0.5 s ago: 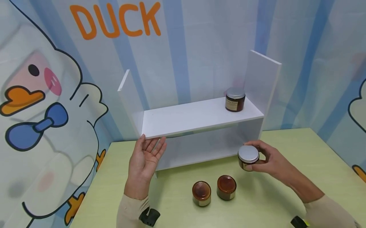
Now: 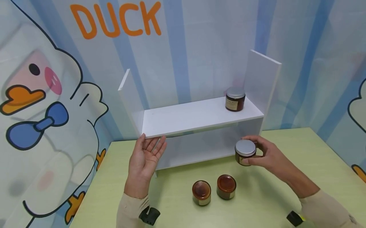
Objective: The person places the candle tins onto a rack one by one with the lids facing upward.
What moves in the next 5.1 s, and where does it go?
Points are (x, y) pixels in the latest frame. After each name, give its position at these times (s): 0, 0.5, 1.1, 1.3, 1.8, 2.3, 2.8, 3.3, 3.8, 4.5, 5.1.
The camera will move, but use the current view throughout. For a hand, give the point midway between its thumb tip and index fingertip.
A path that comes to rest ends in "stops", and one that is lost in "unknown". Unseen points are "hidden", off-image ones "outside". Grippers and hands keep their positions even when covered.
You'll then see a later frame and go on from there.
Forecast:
amber candle jar with silver lid: (245, 153) (243, 149) (241, 145) (240, 145) (238, 142) (234, 138) (228, 132) (223, 128) (219, 124) (217, 117) (214, 110)
right hand: (237, 147) (235, 143) (234, 141) (233, 140) (231, 137) (227, 133) (222, 127) (217, 122) (214, 119) (212, 112) (208, 106)

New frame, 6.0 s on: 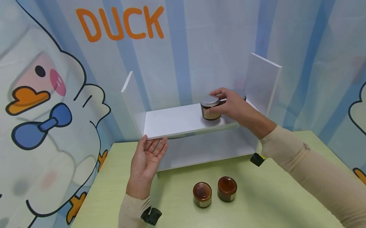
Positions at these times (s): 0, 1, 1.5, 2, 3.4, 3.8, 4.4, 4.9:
right hand: (205, 104) (204, 102) (204, 103) (205, 103) (207, 102) (210, 96) (219, 102) (225, 113)

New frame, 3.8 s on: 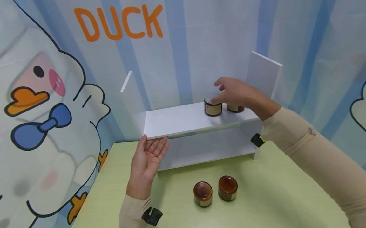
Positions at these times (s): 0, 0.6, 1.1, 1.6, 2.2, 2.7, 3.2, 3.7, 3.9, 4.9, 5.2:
right hand: (210, 96) (219, 101) (225, 112) (230, 123) (232, 138) (232, 147) (230, 157) (228, 165) (226, 168) (222, 173) (221, 176)

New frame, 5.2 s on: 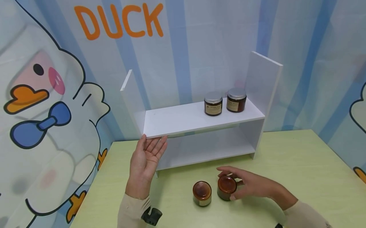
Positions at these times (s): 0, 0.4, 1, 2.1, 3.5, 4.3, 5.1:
right hand: (220, 175) (219, 179) (219, 181) (220, 181) (224, 178) (226, 175) (228, 176)

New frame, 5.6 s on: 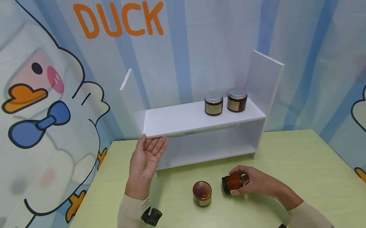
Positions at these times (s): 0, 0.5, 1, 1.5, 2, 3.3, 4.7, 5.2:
right hand: (228, 177) (227, 179) (225, 179) (222, 182) (223, 179) (226, 173) (226, 171) (228, 170)

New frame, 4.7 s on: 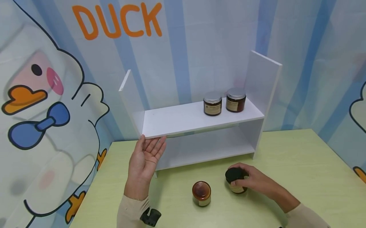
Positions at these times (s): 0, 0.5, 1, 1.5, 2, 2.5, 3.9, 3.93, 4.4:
amber candle jar with black lid: (236, 181) (237, 180) (235, 177) (235, 174) (233, 170) (231, 167) (223, 153) (223, 153) (219, 149)
right hand: (226, 171) (227, 170) (227, 167) (226, 164) (225, 161) (224, 159) (217, 149) (217, 148) (214, 145)

